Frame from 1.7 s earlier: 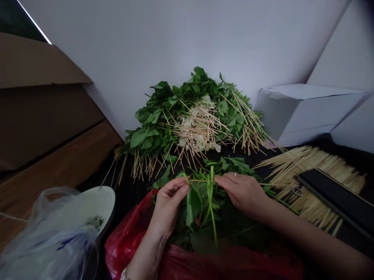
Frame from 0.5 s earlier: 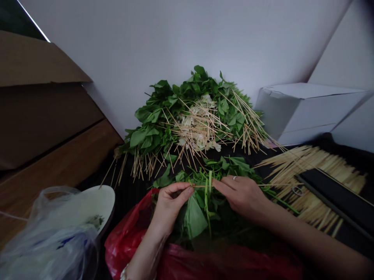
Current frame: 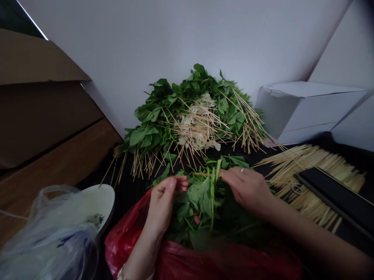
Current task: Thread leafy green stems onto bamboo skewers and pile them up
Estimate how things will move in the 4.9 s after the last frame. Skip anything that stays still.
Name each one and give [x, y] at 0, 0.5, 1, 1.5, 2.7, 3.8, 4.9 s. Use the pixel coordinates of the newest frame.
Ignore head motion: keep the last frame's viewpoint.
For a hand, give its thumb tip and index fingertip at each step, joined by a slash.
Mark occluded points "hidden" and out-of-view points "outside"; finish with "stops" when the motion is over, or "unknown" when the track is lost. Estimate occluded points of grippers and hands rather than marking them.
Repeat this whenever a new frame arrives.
bamboo skewer with greens: [219, 176] [245, 154] [247, 149] [221, 172] [213, 177] [218, 174] [215, 184]
green stem with narrow leaves: hidden hidden [183, 181] [181, 179] [184, 192] [189, 197] [186, 195]
left hand: [179, 178]/[186, 180] [193, 197]/[195, 186] [181, 184]/[183, 174] [186, 180]/[190, 176] [185, 182]/[184, 173] [186, 182]/[193, 180] [183, 181]/[183, 178]
right hand: [230, 179]/[217, 175] [248, 162]/[237, 154] [249, 158]/[238, 153] [233, 176]/[221, 173] [228, 180]/[216, 176] [231, 176]/[221, 176] [230, 184]/[215, 181]

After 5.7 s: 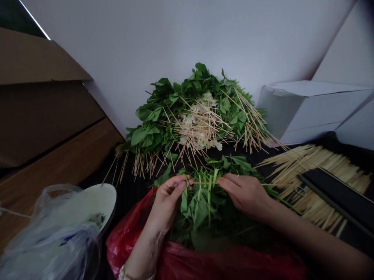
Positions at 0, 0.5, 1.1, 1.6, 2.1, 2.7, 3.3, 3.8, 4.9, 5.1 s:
bamboo skewer with greens: [212, 183] [210, 182] [210, 182] [210, 183] [210, 183] [210, 186] [251, 148] [248, 152] [216, 185] [213, 184]
green stem with narrow leaves: [185, 197] [186, 198] [186, 198] [185, 198] [186, 199] [190, 203] hidden hidden hidden hidden
green stem with a large leaf: hidden hidden hidden hidden hidden hidden hidden [174, 201] [182, 203] [182, 202]
left hand: [188, 182]/[187, 178] [190, 184]/[189, 179] [189, 184]/[186, 180] [189, 184]/[186, 181] [191, 185]/[188, 182] [197, 189]/[195, 187] [186, 180]/[189, 179] [175, 199]/[170, 201] [187, 183]/[187, 180] [189, 186]/[189, 180]
right hand: [228, 184]/[217, 183] [228, 184]/[216, 181] [228, 184]/[216, 181] [228, 184]/[216, 182] [228, 186]/[215, 182] [226, 189]/[214, 187] [255, 156]/[247, 156] [255, 157]/[248, 158] [229, 188]/[220, 189] [228, 188]/[218, 190]

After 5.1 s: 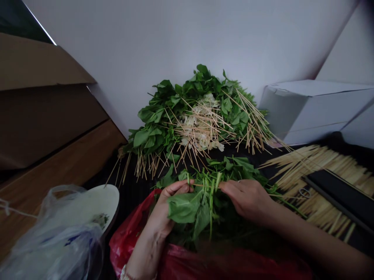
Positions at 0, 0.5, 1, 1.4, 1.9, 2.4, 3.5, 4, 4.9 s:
bamboo skewer with greens: [215, 186] [213, 188] [213, 190] [212, 191] [261, 152] [269, 144] [258, 151] [239, 171] [215, 189]
green stem with a large leaf: [184, 204] [184, 206] [186, 207] [190, 210] hidden hidden hidden hidden hidden
short leafy green stem: hidden hidden hidden hidden hidden hidden [208, 202] [190, 188] [191, 197]
left hand: [191, 188]/[191, 182] [192, 192]/[188, 185] [195, 193]/[189, 188] [200, 194]/[196, 191] [184, 178]/[190, 180] [207, 202]/[215, 193] [217, 241]/[220, 237] [192, 186]/[190, 182] [188, 186]/[188, 182]
right hand: [230, 190]/[221, 191] [229, 191]/[220, 193] [229, 193]/[219, 194] [228, 195]/[216, 195] [263, 163]/[254, 165] [272, 153]/[265, 158] [261, 159]/[256, 164] [248, 176]/[240, 178] [227, 192]/[220, 196]

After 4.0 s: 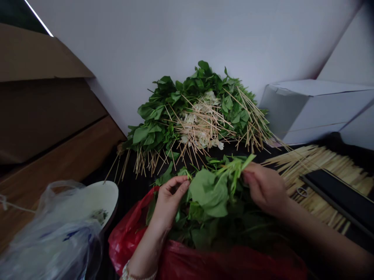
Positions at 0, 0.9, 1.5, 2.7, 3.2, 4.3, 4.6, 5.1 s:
bamboo skewer with greens: [238, 169] [214, 187] [214, 186] [212, 188] [213, 187] [250, 155] [247, 157] [241, 164]
short leafy green stem: [189, 185] [190, 194] [190, 195] [192, 198] [192, 198] hidden hidden hidden
green stem with long leaves: hidden hidden hidden hidden hidden hidden [192, 201] [187, 180]
left hand: [191, 184]/[189, 180] [187, 183]/[188, 180] [192, 184]/[189, 181] [196, 188]/[194, 185] [191, 183]/[194, 182] [182, 184]/[184, 181] [185, 201]/[187, 204] [183, 181]/[179, 180]
right hand: [247, 174]/[240, 176] [226, 190]/[219, 193] [225, 190]/[219, 192] [224, 192]/[217, 196] [224, 192]/[218, 196] [256, 162]/[250, 166] [254, 163]/[248, 167] [251, 169]/[244, 171]

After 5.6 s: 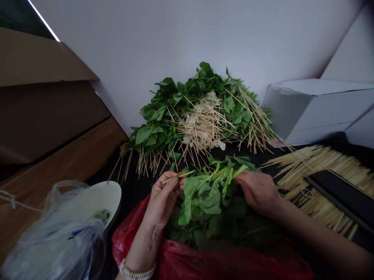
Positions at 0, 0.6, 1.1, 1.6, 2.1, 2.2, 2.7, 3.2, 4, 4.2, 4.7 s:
bamboo skewer with greens: [230, 176] [228, 180] [224, 184] [217, 182] [216, 182] [216, 182] [215, 183] [215, 184] [214, 187] [215, 188] [207, 176]
green stem with long leaves: [187, 185] [186, 198] [185, 201] [187, 204] [190, 208] [190, 208] [189, 208] [188, 209] [191, 211] [190, 212] hidden
left hand: [179, 178]/[176, 177] [181, 177]/[166, 162] [186, 180]/[179, 165] [190, 184]/[193, 178] [194, 187]/[192, 178] [194, 187]/[193, 178] [193, 187]/[193, 182] [194, 186]/[195, 185] [198, 189]/[198, 191] [199, 192]/[201, 184] [183, 188]/[180, 182]
right hand: [241, 181]/[231, 181] [241, 186]/[230, 185] [236, 188]/[227, 188] [230, 187]/[222, 187] [229, 187]/[221, 187] [229, 187]/[221, 187] [228, 188]/[221, 186] [228, 189]/[219, 187] [229, 192]/[219, 191] [229, 193]/[218, 191] [240, 176]/[227, 169]

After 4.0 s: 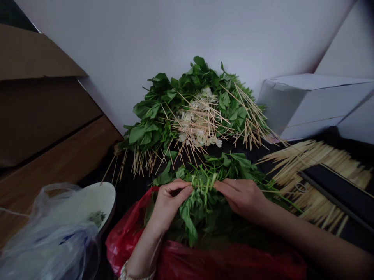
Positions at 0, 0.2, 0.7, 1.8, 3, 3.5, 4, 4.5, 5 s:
bamboo skewer with greens: [209, 185] [210, 186] [202, 174] [226, 61] [184, 79] stops
bare bamboo skewer: hidden hidden hidden hidden hidden hidden hidden [232, 156] [230, 192]
left hand: [194, 188]/[194, 189] [194, 191]/[196, 183] [178, 187]/[175, 181] [192, 190]/[196, 175] [190, 189]/[194, 176] [193, 189]/[198, 180] [195, 188]/[200, 181] [185, 179]/[187, 177] [188, 181]/[191, 179]
right hand: [225, 189]/[215, 189] [225, 191]/[214, 188] [235, 173]/[222, 166] [262, 115]/[253, 114] [196, 99]/[199, 89] [254, 145]/[251, 149] [266, 159]/[261, 161] [240, 161]/[235, 161] [230, 194]/[231, 199]

